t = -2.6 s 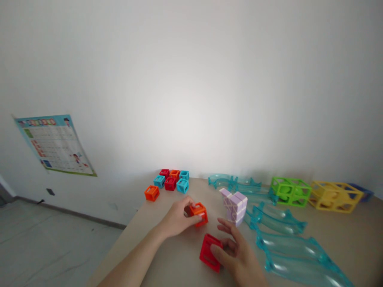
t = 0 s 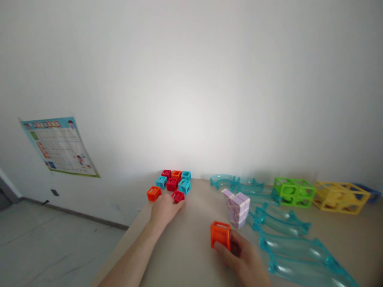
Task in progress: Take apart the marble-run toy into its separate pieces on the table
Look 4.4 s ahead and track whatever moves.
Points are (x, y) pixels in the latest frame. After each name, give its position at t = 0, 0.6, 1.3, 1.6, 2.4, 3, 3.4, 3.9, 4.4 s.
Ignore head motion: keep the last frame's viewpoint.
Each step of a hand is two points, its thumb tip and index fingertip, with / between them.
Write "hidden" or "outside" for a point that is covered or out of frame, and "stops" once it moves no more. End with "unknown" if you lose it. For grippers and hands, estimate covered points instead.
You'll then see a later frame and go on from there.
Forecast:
orange cube block: (220, 236) (220, 236) (214, 240) (189, 207) (186, 203) (182, 197) stops
red cube block: (178, 197) (169, 195) (166, 196) stops
left hand: (183, 201)/(174, 209) (172, 197)/(165, 202) (221, 250)/(227, 225) (193, 206)/(194, 203) (187, 204)/(185, 204) (185, 198)/(184, 194) (195, 205)/(196, 206) (213, 227)/(215, 217) unknown
right hand: (215, 241)/(215, 241) (215, 242)/(216, 243) (213, 246)/(210, 238) (219, 250)/(215, 235) (220, 249)/(214, 241) (220, 250)/(215, 244) (223, 244)/(219, 242) (238, 228)/(242, 210) (238, 234)/(236, 214)

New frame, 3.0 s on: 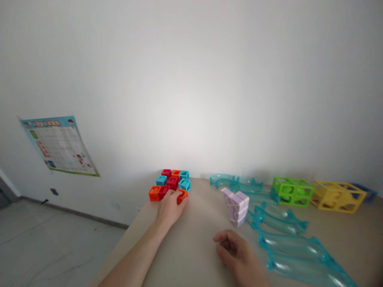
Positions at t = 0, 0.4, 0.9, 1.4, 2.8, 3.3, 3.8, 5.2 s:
lilac stair piece: (237, 206) (237, 206) (236, 204) hidden (218, 193) stops
green and yellow cube cluster: (293, 192) (293, 192) (293, 192) (293, 192) (324, 204) (274, 205) (223, 225) (234, 226)
left hand: (185, 197)/(184, 193) (195, 204)/(196, 205) (213, 225)/(215, 216) unknown
right hand: (219, 247)/(214, 242) (223, 242)/(218, 240) (237, 226)/(241, 208) (237, 231)/(236, 212) (318, 198)/(316, 184) (279, 210)/(278, 188) (236, 221)/(233, 209) (246, 215)/(229, 206)

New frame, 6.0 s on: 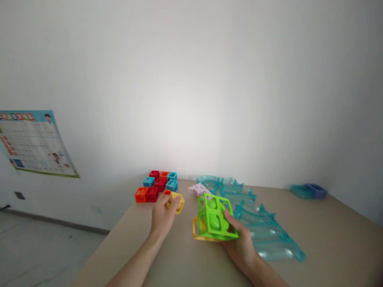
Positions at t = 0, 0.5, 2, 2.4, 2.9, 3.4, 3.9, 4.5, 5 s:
green and yellow cube cluster: (215, 218) (211, 221) (211, 224) (211, 227) (211, 228) (210, 230) (209, 230) (210, 229) (213, 224)
yellow cube block: (176, 202) (144, 207) (137, 202) stops
green cube block: hidden hidden (177, 204) (159, 208) (157, 210) (155, 201) (155, 204) stops
green cube block: hidden hidden (202, 229) (203, 234) (201, 235) (200, 239) (199, 238) (200, 236) (180, 217)
left hand: (178, 198)/(174, 209) (145, 212)/(147, 214) (174, 200)/(170, 210) (156, 203)/(157, 207) (151, 204)/(156, 194) (157, 210)/(164, 211) (194, 223)/(197, 229) (194, 232)/(193, 230) (180, 202)/(171, 214)
right hand: (224, 211)/(214, 201) (221, 215)/(213, 202) (217, 215)/(213, 201) (216, 216)/(211, 202) (215, 217)/(210, 203) (214, 219)/(210, 203) (213, 219)/(211, 203) (213, 218)/(212, 204) (213, 215)/(215, 202)

